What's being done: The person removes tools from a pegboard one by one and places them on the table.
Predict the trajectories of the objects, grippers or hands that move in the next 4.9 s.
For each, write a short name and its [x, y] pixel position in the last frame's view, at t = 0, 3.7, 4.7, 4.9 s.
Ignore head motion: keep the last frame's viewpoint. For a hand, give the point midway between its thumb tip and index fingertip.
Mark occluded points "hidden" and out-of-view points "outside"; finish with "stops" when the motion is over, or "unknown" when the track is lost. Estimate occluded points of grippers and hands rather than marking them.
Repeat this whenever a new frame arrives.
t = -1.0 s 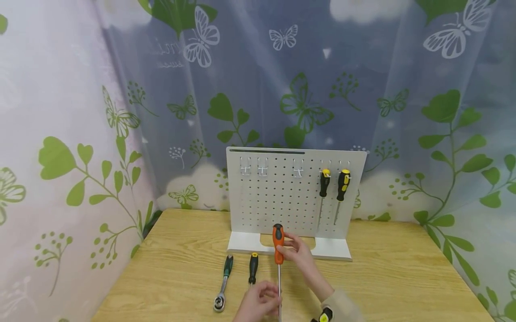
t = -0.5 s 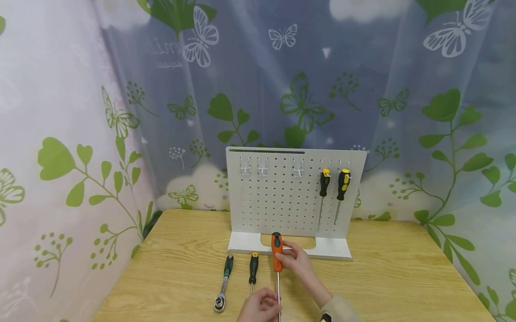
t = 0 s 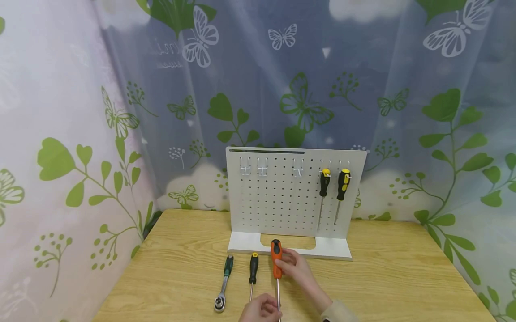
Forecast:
orange-handled screwdriver: [277, 275] [276, 291] stops
left hand: [279, 300] [274, 308] [270, 290] [269, 280]
right hand: [278, 249] [277, 262] [278, 261] [282, 256]

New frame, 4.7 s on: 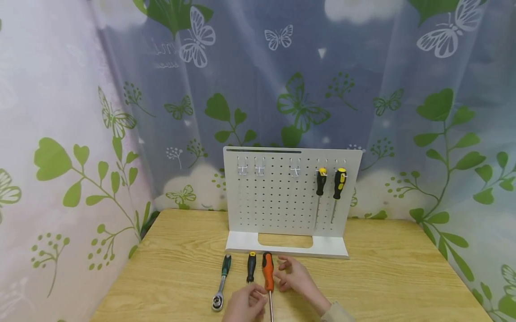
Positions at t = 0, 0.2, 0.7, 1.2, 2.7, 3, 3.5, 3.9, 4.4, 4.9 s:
black screwdriver with yellow cap: [319, 194] [319, 194] [319, 194] [319, 194] [317, 193] [318, 195] [321, 198] [323, 198] [326, 201] [329, 202]
left hand: [267, 288] [266, 279] [273, 254] [281, 233] [304, 207] [311, 211] [318, 217] [320, 220] [324, 223] [327, 225]
right hand: [276, 260] [280, 254] [296, 231] [316, 207] [319, 187] [320, 186] [322, 183] [323, 182] [326, 183] [329, 183]

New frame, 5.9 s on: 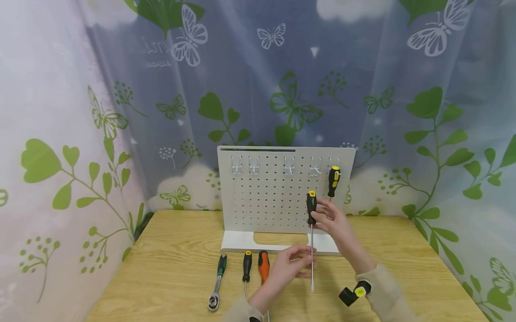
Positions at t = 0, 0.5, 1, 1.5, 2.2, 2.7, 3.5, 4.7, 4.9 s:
black screwdriver with yellow cap: [311, 224] [306, 240] [301, 255] [297, 266] [294, 275] [293, 280] stops
left hand: [312, 248] [308, 266] [304, 281] [300, 290] [296, 299] [296, 302] [295, 300] [287, 265] [286, 256]
right hand: [311, 203] [306, 219] [300, 235] [295, 246] [293, 256] [292, 259] [292, 260] [307, 247] [313, 241]

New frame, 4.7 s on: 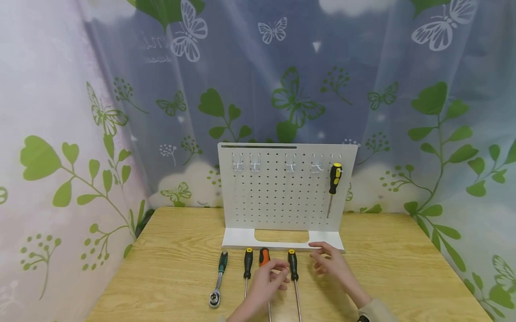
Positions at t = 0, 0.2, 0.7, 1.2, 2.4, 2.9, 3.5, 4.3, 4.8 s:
screwdriver with thick black and yellow handle: [332, 192] [332, 192] [332, 192] [332, 192] [332, 192] [332, 192] [335, 194] [339, 199] [342, 201]
left hand: [288, 262] [287, 253] [292, 239] [294, 229] [312, 203] [321, 199] [327, 202] [331, 207] [338, 215]
right hand: [308, 244] [314, 238] [329, 224] [340, 212] [342, 179] [336, 177] [335, 178] [339, 182] [342, 183]

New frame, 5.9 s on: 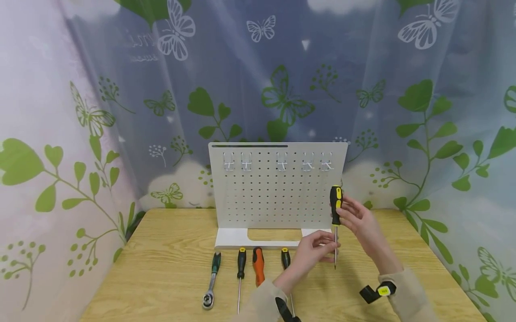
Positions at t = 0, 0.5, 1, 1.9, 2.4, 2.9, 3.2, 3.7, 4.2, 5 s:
screwdriver with thick black and yellow handle: [335, 223] [332, 236] [328, 248] [322, 261] [318, 269] [317, 273] [316, 275] [316, 277] stops
left hand: [333, 237] [331, 250] [329, 261] [325, 274] [323, 281] [321, 285] [321, 289] [320, 288] stops
right hand: [336, 200] [330, 213] [324, 224] [317, 238] [313, 247] [311, 250] [311, 252] stops

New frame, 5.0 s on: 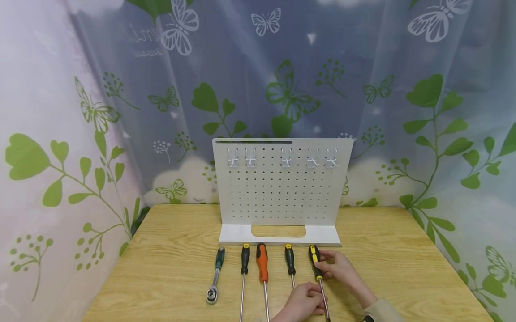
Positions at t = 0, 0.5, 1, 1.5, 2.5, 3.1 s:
left hand: [321, 288] [320, 286] [320, 288] [318, 286] [308, 274] unknown

